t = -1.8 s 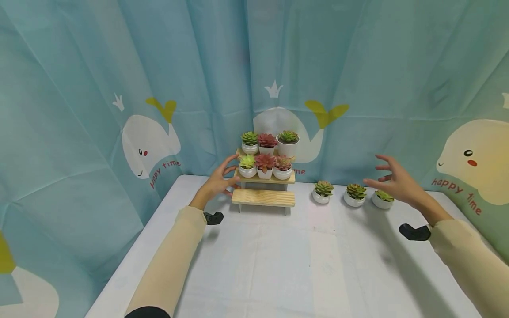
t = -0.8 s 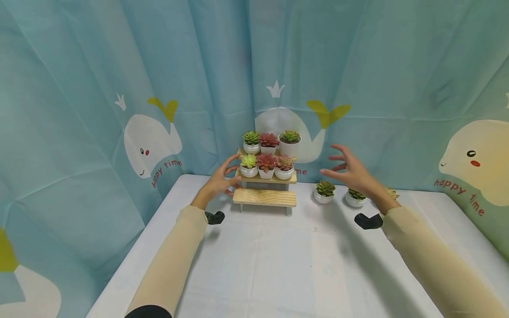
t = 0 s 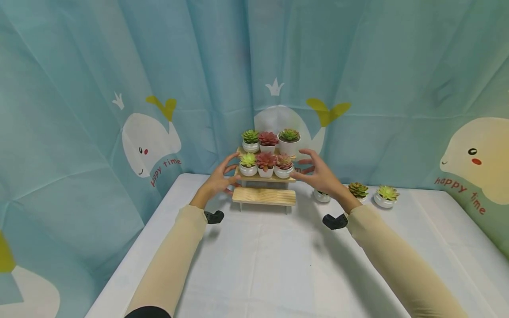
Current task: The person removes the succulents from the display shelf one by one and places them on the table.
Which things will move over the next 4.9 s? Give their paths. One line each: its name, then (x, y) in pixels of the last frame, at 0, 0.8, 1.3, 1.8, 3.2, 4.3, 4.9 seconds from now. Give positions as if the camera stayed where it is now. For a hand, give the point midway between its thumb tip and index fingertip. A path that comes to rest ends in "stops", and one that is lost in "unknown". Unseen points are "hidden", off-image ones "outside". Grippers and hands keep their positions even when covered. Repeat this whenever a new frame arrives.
pink succulent in round white pot: (284, 167) (284, 167) (284, 166) (283, 166) (309, 175) (325, 198) (326, 211)
right hand: (295, 162) (286, 166) (285, 167) (285, 167) (312, 176) (328, 200) (329, 212)

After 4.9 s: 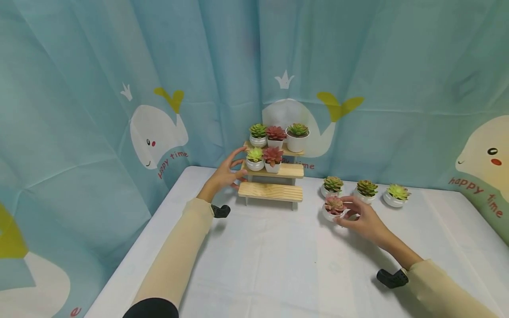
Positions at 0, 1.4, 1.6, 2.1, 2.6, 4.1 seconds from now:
right hand: (337, 210) (337, 213) (337, 214) (339, 209) (344, 198) (325, 167)

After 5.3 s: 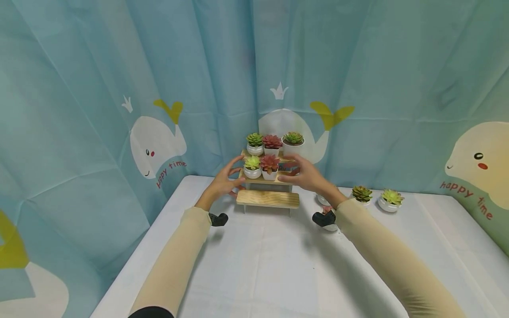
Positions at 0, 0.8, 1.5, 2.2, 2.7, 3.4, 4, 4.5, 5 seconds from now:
red succulent in square white pot: (270, 167) (269, 167) (270, 167) (270, 166) (272, 165) (285, 168) (318, 177) (347, 186) (369, 201)
right hand: (280, 167) (271, 168) (271, 170) (271, 170) (274, 168) (287, 169) (320, 178) (348, 188) (370, 201)

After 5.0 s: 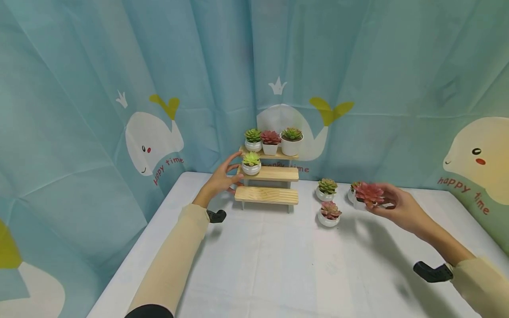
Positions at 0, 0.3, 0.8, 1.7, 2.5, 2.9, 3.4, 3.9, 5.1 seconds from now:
red succulent in square white pot: (368, 197) (370, 203) (367, 213) stops
right hand: (369, 198) (371, 207) (368, 216) (367, 219) (367, 219) (367, 217) (380, 205) (376, 184) (312, 162)

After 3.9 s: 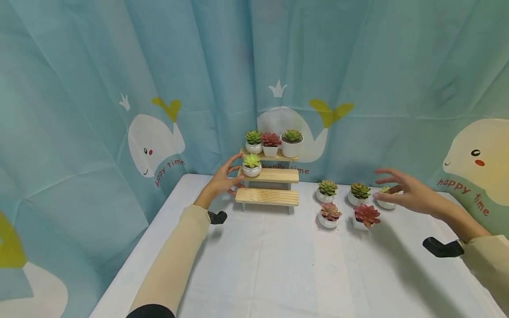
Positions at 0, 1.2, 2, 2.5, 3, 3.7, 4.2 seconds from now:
right hand: (375, 185) (312, 164) (267, 164) (258, 166) (253, 166) stops

